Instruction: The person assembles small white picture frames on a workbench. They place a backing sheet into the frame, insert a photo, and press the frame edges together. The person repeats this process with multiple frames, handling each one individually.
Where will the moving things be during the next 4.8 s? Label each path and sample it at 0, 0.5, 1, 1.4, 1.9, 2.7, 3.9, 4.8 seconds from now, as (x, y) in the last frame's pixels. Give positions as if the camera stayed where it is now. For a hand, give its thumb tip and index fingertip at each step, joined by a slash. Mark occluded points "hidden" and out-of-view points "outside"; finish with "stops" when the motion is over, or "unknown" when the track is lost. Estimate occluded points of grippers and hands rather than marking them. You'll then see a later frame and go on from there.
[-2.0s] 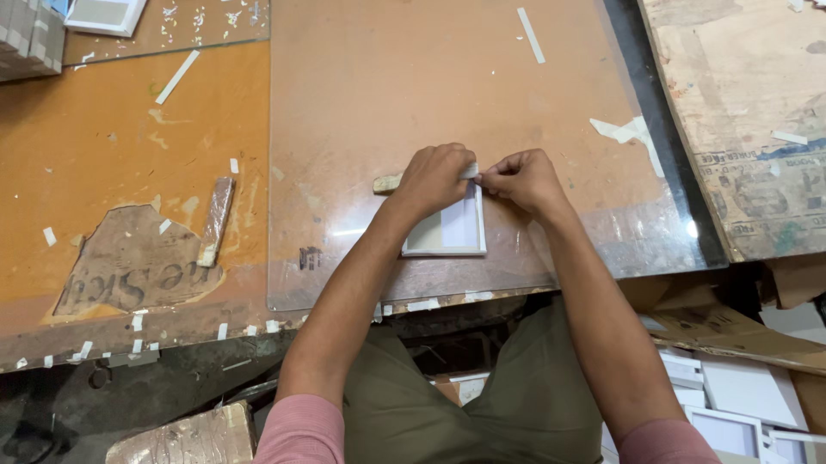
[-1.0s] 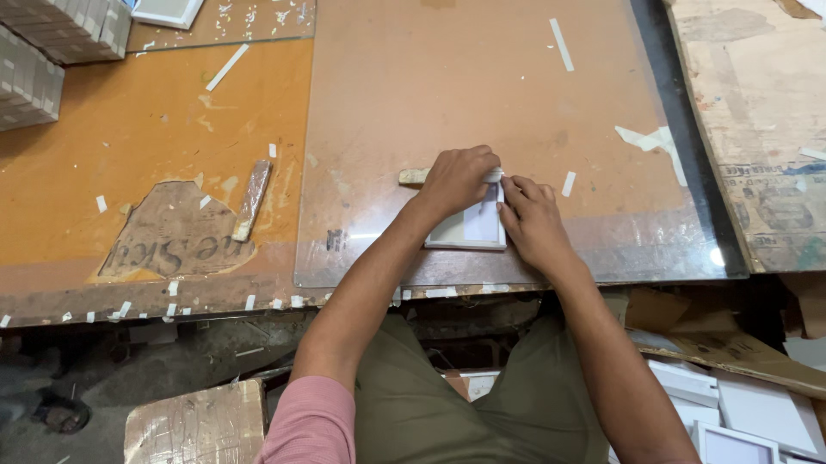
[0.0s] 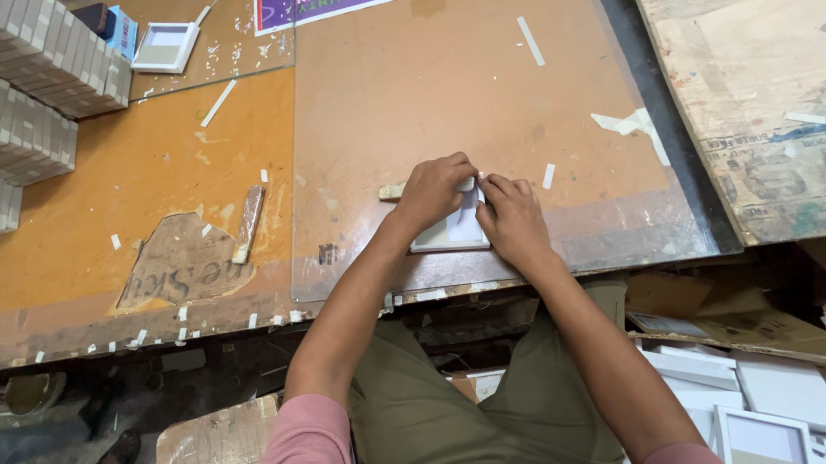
flat blade with taped handle: (418, 189) (411, 175) (407, 186) (408, 188) (409, 192) stops
left hand: (460, 188)/(475, 177) (457, 189)/(459, 190) (455, 183)/(465, 172) (455, 193)/(473, 178) (454, 198)/(470, 179) (452, 201)/(470, 190) stops
right hand: (480, 206)/(481, 179) (479, 207)/(485, 183) (476, 194)/(486, 184) (484, 183)/(490, 181) (485, 182)/(491, 182) (493, 178)/(490, 178) (484, 197)/(486, 174) (489, 196)/(495, 198)

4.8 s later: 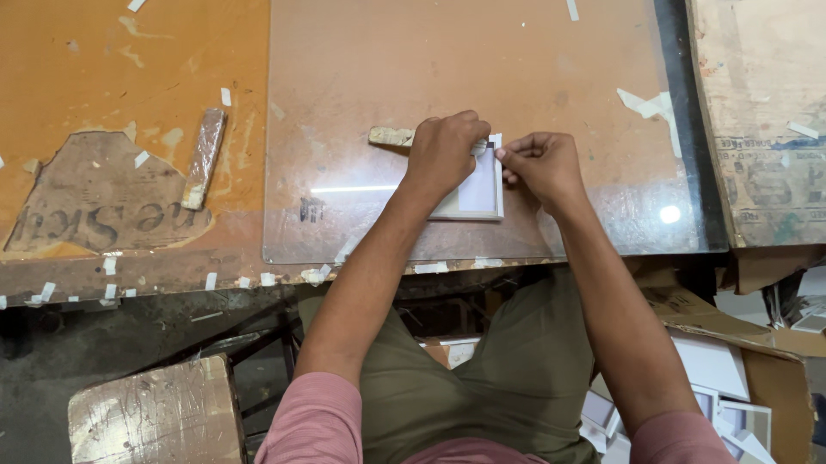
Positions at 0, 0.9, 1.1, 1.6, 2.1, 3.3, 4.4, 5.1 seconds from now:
small white square frame: (466, 182) (465, 187) (471, 190) (475, 188) (474, 185) (477, 174) (470, 173) (411, 191)
flat blade with taped handle: (416, 139) (413, 144) (418, 144) (425, 146) (423, 146) (418, 136) (371, 185) (344, 201)
left hand: (466, 151)/(482, 140) (469, 150)/(477, 147) (473, 158)/(485, 144) (472, 151)/(487, 148) (471, 150)/(486, 147) (468, 143)/(484, 134) (416, 161)/(428, 144) (390, 181)/(386, 162)
right hand: (500, 150)/(504, 153) (499, 127)/(505, 133) (500, 141)/(509, 146) (501, 220)/(511, 225) (505, 185)/(508, 192) (442, 211)/(514, 179) (417, 231)/(455, 180) (440, 246)/(438, 202)

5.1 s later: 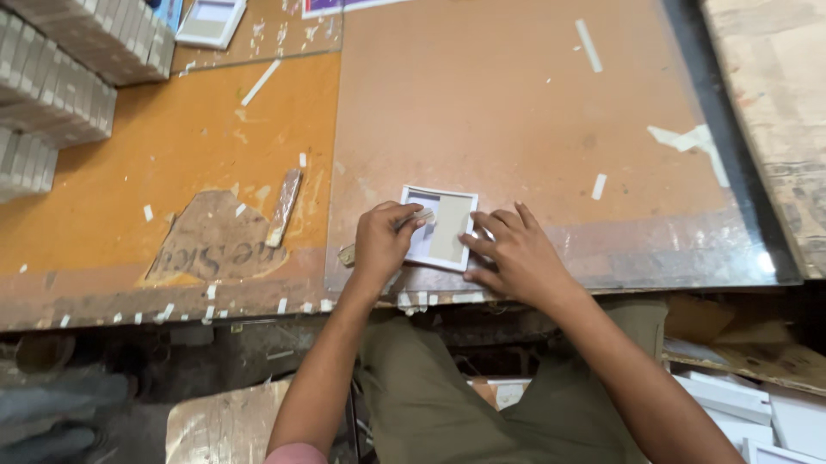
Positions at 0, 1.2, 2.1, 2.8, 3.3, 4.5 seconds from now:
small white square frame: (439, 228) (441, 241) (440, 237) (444, 249) (440, 248) (436, 247)
flat blade with taped handle: (382, 237) (358, 253) (384, 317) (363, 284) (387, 324) (378, 314)
left hand: (421, 219)/(418, 204) (388, 225)/(385, 212) (419, 299)/(428, 288) (386, 255)/(381, 242) (419, 304)/(422, 290) (414, 287)/(421, 275)
right hand: (466, 277)/(465, 238) (473, 284)/(472, 235) (468, 279)/(481, 248) (468, 291)/(445, 230) (463, 295)/(444, 233) (459, 294)/(441, 233)

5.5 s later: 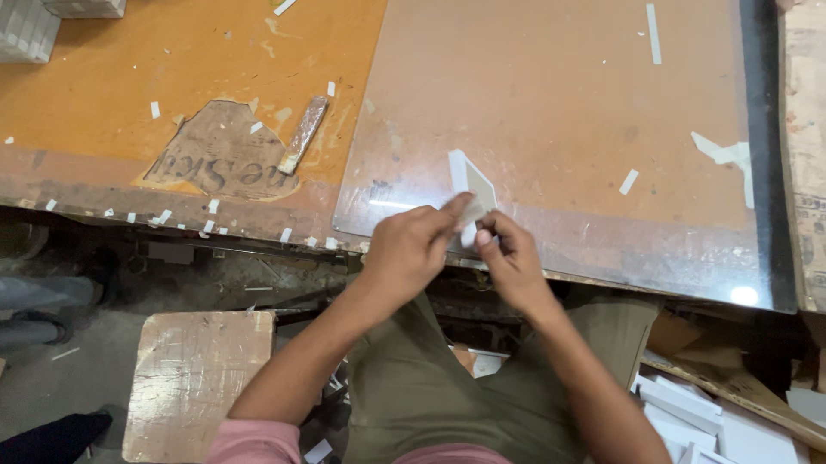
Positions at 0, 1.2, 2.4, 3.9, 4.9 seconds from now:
small white square frame: (472, 193) (479, 206) (436, 203) (475, 223) (487, 183)
flat blade with taped handle: (429, 233) (451, 227) (402, 219) (397, 190) (438, 224)
left hand: (451, 226)/(465, 190) (484, 230)/(488, 197) (436, 195)/(444, 188) (427, 175)/(423, 154) (467, 228)/(477, 201)
right hand: (476, 230)/(477, 235) (488, 272)/(481, 246) (454, 255)/(453, 208) (459, 293)/(484, 205) (489, 248)/(471, 228)

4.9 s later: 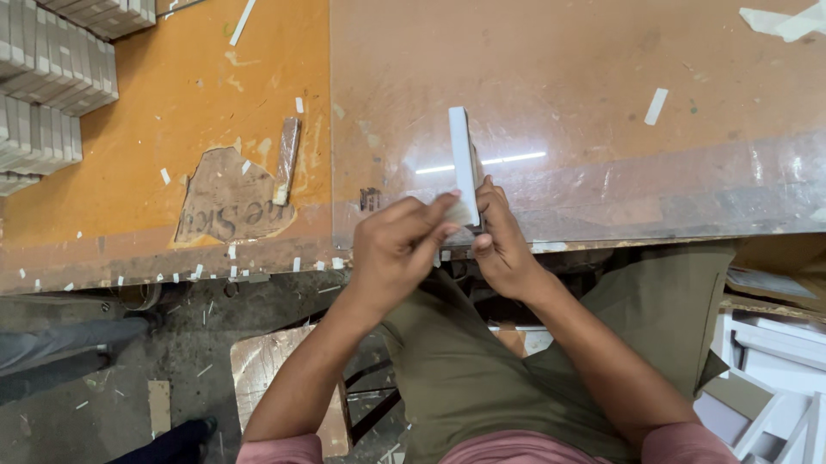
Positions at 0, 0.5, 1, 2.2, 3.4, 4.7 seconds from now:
small white square frame: (466, 166) (458, 180) (467, 182) (515, 138) outside hidden
flat blade with taped handle: (416, 232) (393, 206) (380, 169) (451, 196) (410, 192) (384, 194)
small white square frame: hidden hidden hidden outside outside (520, 107)
left hand: (451, 227)/(453, 194) (447, 181)/(448, 171) (424, 149)/(432, 138) (476, 185)/(494, 168) (424, 190)/(444, 180) (404, 186)/(402, 167)
right hand: (480, 243)/(465, 218) (466, 231)/(459, 224) (481, 227)/(478, 235) (502, 198)/(585, 123) outside (518, 174)/(543, 100)

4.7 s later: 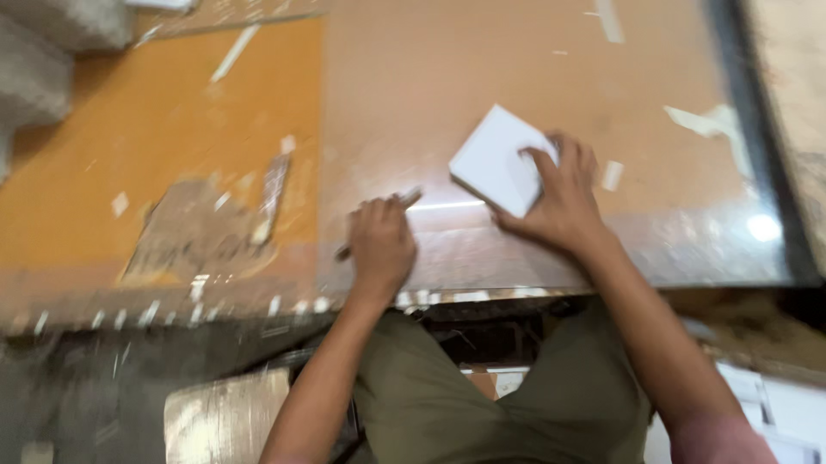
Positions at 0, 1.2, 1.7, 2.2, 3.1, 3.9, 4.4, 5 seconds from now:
flat blade with taped handle: (379, 224) hidden hidden hidden (400, 166) (428, 189) (446, 202) hidden
small white square frame: (506, 160) (532, 147) hidden hidden (472, 202) (462, 197) (455, 189) (457, 191)
left hand: (401, 219)/(400, 200) (460, 173)/(453, 168) (492, 179)/(484, 172) (494, 159)/(489, 153) (428, 170)/(438, 154) (422, 178)/(417, 170) (494, 196)/(496, 189) (420, 254)/(440, 240)
right hand: (506, 217)/(530, 156) (495, 206)/(507, 153) unknown

